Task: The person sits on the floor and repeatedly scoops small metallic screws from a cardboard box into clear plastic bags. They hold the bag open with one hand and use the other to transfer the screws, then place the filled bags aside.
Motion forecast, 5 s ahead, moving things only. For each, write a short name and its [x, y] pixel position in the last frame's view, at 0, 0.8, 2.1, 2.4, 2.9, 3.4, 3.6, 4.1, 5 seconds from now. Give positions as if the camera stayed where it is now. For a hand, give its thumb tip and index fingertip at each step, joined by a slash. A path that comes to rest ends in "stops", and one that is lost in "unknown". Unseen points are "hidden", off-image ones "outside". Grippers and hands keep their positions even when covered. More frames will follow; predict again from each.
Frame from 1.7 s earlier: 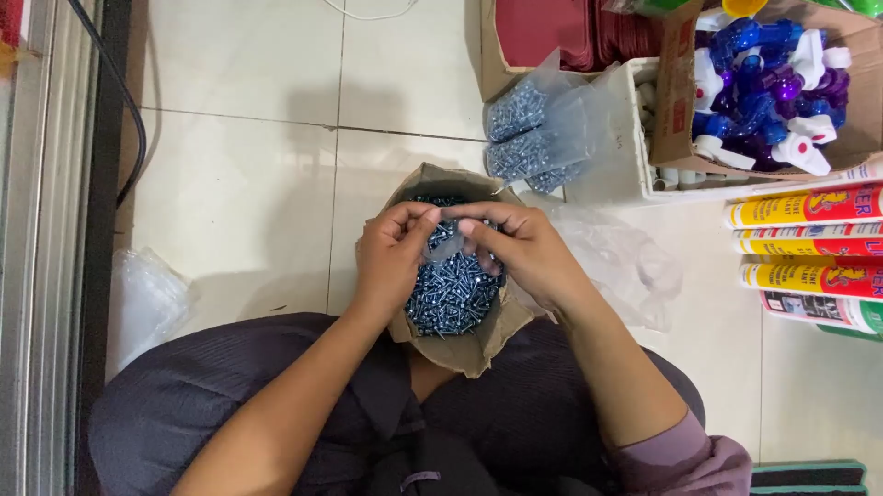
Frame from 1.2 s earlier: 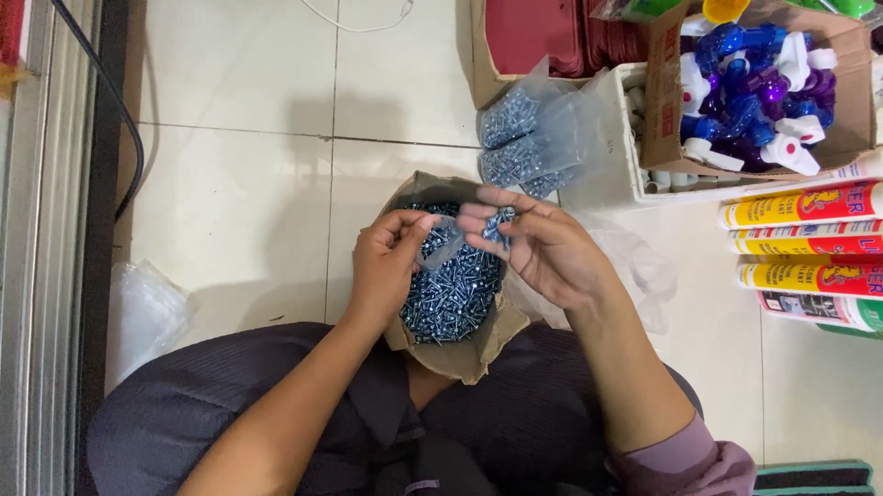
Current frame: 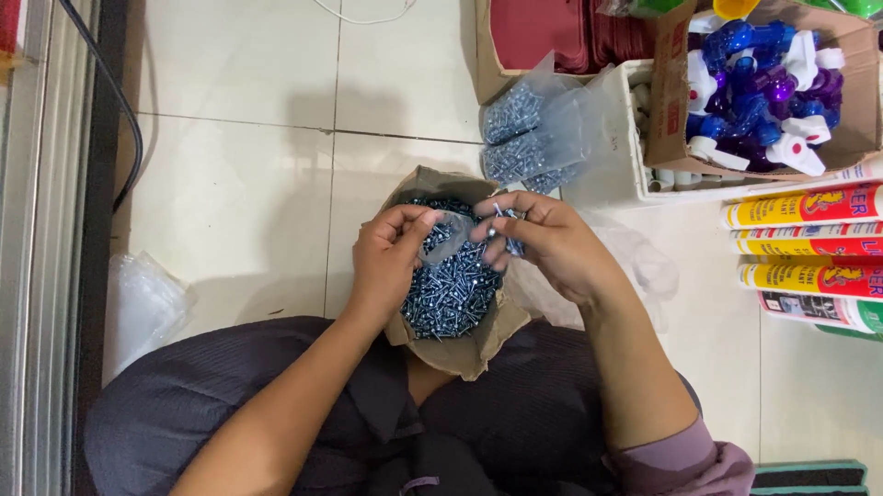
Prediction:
handful of metallic screws: [505, 230] [473, 232] [492, 248] [482, 221] [477, 208] [508, 205] [501, 231] [488, 249] [467, 216]
right hand: [493, 224]/[476, 211] [446, 250]/[455, 233] [485, 241]/[462, 219] [475, 218]/[464, 184] [453, 208]/[452, 182] [498, 204]/[488, 186] [510, 229]/[473, 218] [465, 259]/[460, 257] [466, 220]/[451, 201]

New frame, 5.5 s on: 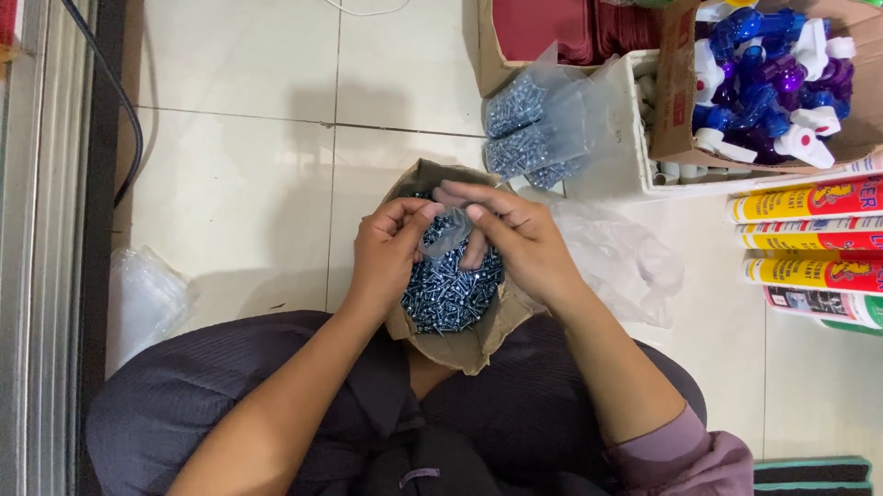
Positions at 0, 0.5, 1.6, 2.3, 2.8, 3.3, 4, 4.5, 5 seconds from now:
handful of metallic screws: hidden hidden hidden [435, 315] [428, 298] [468, 257] [470, 228] [471, 247] [477, 224]
right hand: [474, 212]/[451, 186] [426, 229]/[423, 169] [417, 309]/[410, 303] [433, 333]/[429, 318] [430, 300]/[412, 292] [462, 261]/[449, 258] [457, 228]/[444, 210] [465, 262]/[442, 240] [449, 222]/[452, 210]

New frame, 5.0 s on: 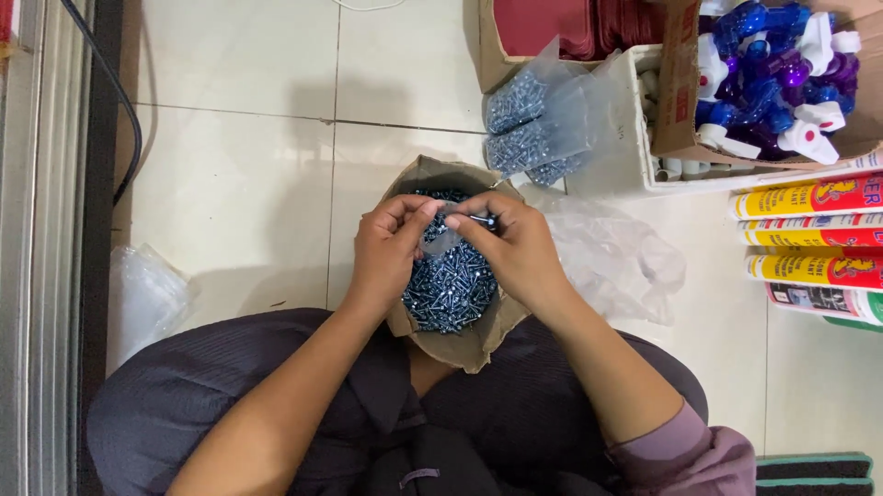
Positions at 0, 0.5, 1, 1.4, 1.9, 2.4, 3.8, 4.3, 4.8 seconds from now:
handful of metallic screws: [477, 220] [489, 206] [486, 208] [505, 189] hidden hidden hidden hidden hidden
handful of metallic screws: hidden hidden hidden hidden hidden hidden [440, 300] [472, 260] [494, 202]
right hand: [450, 219]/[452, 206] [491, 206]/[469, 185] [483, 205]/[465, 186] [497, 196]/[483, 163] [453, 218]/[437, 187] [450, 312]/[452, 290] [443, 290]/[421, 294] [473, 244]/[449, 242] [478, 199]/[476, 179]

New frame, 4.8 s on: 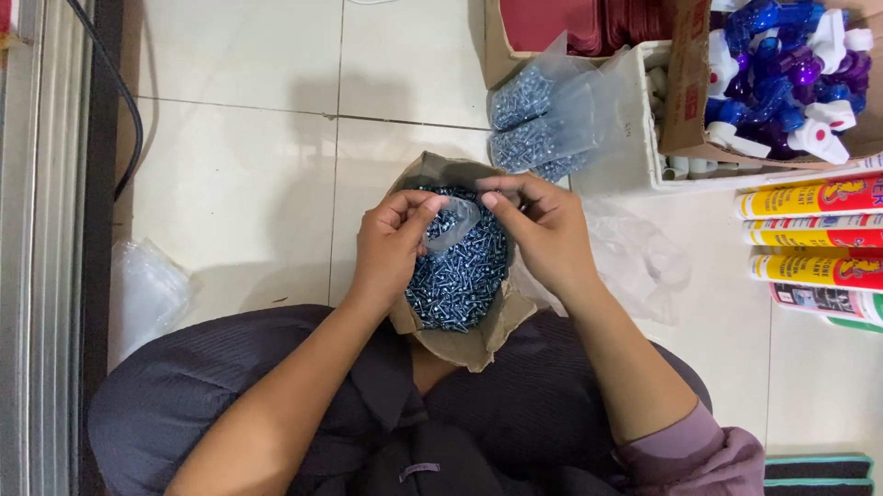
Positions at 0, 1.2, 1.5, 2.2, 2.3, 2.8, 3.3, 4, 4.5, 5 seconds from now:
handful of metallic screws: hidden hidden hidden hidden hidden hidden hidden [440, 293] [453, 285] [475, 226]
right hand: [483, 198]/[481, 178] [454, 232]/[445, 219] [459, 316]/[467, 303] [456, 297]/[456, 293] [457, 294]/[458, 291] [457, 303]/[455, 297] [456, 310]/[455, 308] [436, 300]/[420, 292] [442, 294]/[433, 292] [456, 223]/[451, 218]

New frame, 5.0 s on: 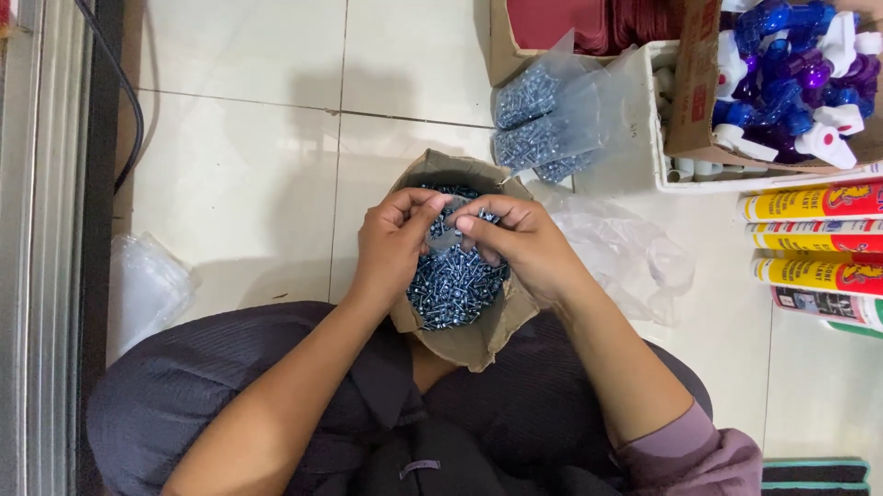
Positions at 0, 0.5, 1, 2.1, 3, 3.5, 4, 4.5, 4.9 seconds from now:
handful of metallic screws: [477, 225] [472, 223] [474, 217] [489, 233] [512, 200] [518, 198] [486, 200] hidden hidden
right hand: [459, 222]/[453, 217] [464, 227]/[445, 205] [466, 212]/[451, 200] [472, 239]/[467, 232] [493, 204]/[492, 191] [524, 204]/[502, 162] [476, 212]/[466, 173] [445, 300]/[433, 293] [426, 300]/[423, 299]

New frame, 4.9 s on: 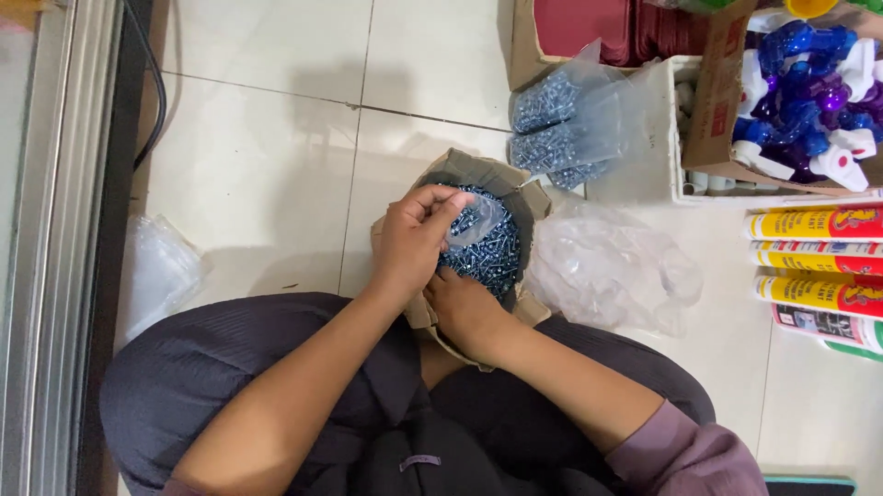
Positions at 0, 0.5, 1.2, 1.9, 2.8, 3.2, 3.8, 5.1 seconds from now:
right hand: [437, 299]/[435, 298] [444, 301]/[450, 308] [497, 251]/[487, 244] [464, 288]/[455, 283] [449, 304]/[446, 298] [455, 306]/[455, 303] [489, 248]/[484, 219] [444, 305]/[435, 288]

